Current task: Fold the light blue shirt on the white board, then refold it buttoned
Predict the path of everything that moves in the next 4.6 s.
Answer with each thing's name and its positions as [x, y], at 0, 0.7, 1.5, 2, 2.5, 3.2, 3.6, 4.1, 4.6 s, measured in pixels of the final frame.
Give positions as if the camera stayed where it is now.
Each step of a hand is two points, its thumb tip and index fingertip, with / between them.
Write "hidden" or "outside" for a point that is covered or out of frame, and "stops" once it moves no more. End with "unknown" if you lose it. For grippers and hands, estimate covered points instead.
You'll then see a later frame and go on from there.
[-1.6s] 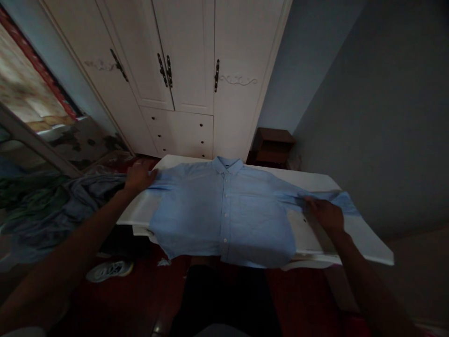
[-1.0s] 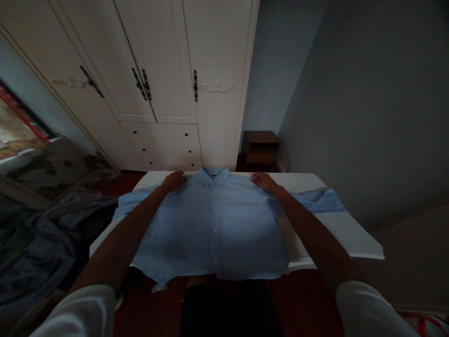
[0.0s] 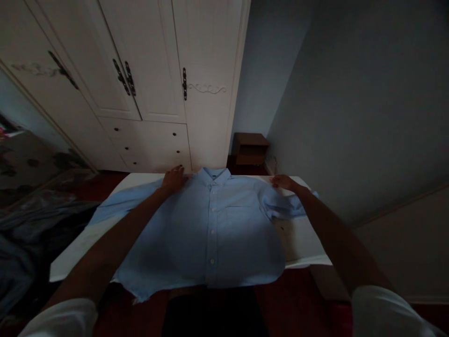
light blue button-up shirt: [210, 227] [209, 225] [209, 224] [208, 224] [208, 223] [211, 225] [211, 225] [210, 230] [211, 244]
left hand: [188, 175]/[184, 169] [210, 192]/[206, 180] [209, 191]/[206, 180] [210, 191]/[206, 180] [210, 191]/[207, 180] [210, 191]/[206, 180] [211, 191]/[213, 184] [237, 217]/[235, 207] [237, 218]/[236, 209]
right hand: [269, 179]/[272, 186] [311, 189]/[310, 191] [322, 189]/[316, 190] [308, 185]/[308, 188] [325, 204]/[322, 208] [280, 213]/[277, 212] [290, 197]/[296, 192] [375, 148]/[380, 148] [412, 106]/[411, 96]

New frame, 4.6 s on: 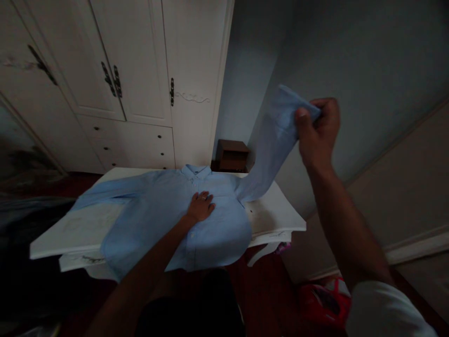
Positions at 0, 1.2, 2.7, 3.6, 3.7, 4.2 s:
left hand: [214, 205]/[214, 198] [189, 255]/[171, 242] [219, 177]/[217, 176] [228, 173]/[226, 173] [228, 175]/[228, 174] [231, 175]/[229, 177]
right hand: [287, 115]/[290, 111] [241, 209]/[238, 198] [243, 205]/[239, 204] [245, 200]/[242, 200] [241, 201]/[241, 200] [244, 199]/[245, 205]

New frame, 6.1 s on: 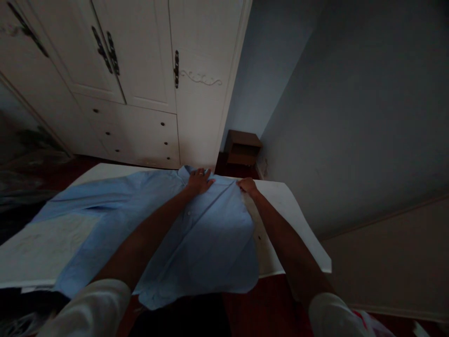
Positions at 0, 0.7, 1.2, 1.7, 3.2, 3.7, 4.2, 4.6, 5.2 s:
light blue button-up shirt: [179, 229] [180, 232] [185, 232] [179, 238] [181, 235] [179, 236] [185, 233] [186, 236] [181, 244]
left hand: [214, 180]/[210, 169] [219, 189]/[217, 177] [174, 248]/[172, 240] [161, 311]/[153, 300] [126, 331]/[133, 327] [126, 328]/[129, 322] [145, 311]/[141, 294] [75, 312]/[88, 306] [35, 222]/[46, 218]
right hand: [235, 183]/[237, 185] [231, 218]/[232, 204] [234, 226]/[239, 207] [240, 230]/[243, 213] [255, 227]/[251, 219] [252, 221]/[246, 207] [223, 220]/[229, 207] [227, 220]/[233, 209] [227, 221]/[232, 211]

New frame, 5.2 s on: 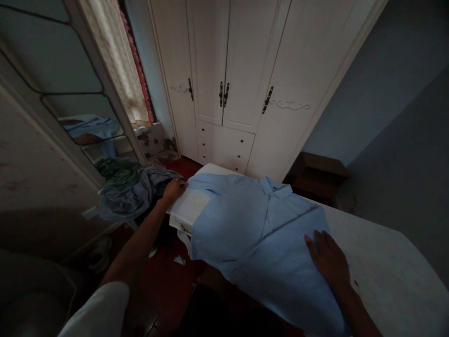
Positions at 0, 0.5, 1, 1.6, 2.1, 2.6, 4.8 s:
light blue button-up shirt: [260, 239] [259, 237] [265, 240] [259, 240] [250, 245] [259, 243] [254, 231]
left hand: [186, 186]/[188, 186] [203, 166]/[206, 166] [261, 235]/[263, 235] [221, 215]/[220, 212] [218, 214]/[218, 208] [227, 205]/[229, 199] [212, 199]/[217, 199]
right hand: [308, 240]/[313, 232] [307, 241]/[309, 231] [309, 238]/[309, 229] [214, 196]/[217, 181] [234, 153]/[232, 142] [407, 260]/[361, 235] [235, 172]/[237, 173]

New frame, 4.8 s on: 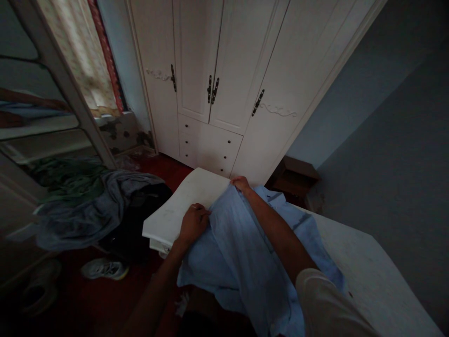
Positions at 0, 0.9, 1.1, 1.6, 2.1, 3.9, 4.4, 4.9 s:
light blue button-up shirt: [253, 248] [253, 252] [254, 253] [256, 257] [261, 258] [258, 246] [259, 244] [251, 247]
left hand: [206, 215]/[212, 213] [210, 210]/[206, 211] [213, 205]/[207, 208] [215, 199]/[207, 207] [215, 204]/[208, 210] unknown
right hand: [228, 179]/[230, 180] [231, 187]/[233, 184] [234, 187]/[235, 186] [251, 217]/[252, 214] [280, 293]/[279, 284] outside outside/[276, 336] [327, 304]/[315, 292]

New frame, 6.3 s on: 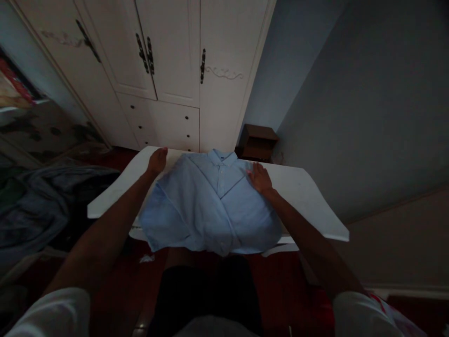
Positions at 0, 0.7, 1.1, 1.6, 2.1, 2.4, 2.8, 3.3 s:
left hand: [173, 150]/[171, 147] [200, 192]/[199, 181] [171, 197]/[167, 192] [146, 249]/[141, 241] [163, 250]/[145, 241] [165, 249]/[154, 240] [154, 261]/[148, 254] [157, 272]/[155, 263]
right hand: [247, 171]/[253, 164] [243, 194]/[245, 184] [262, 206]/[265, 192] [282, 254]/[278, 246] [268, 255]/[275, 244] [264, 258]/[265, 250] [264, 258]/[267, 247] [256, 255]/[258, 249]

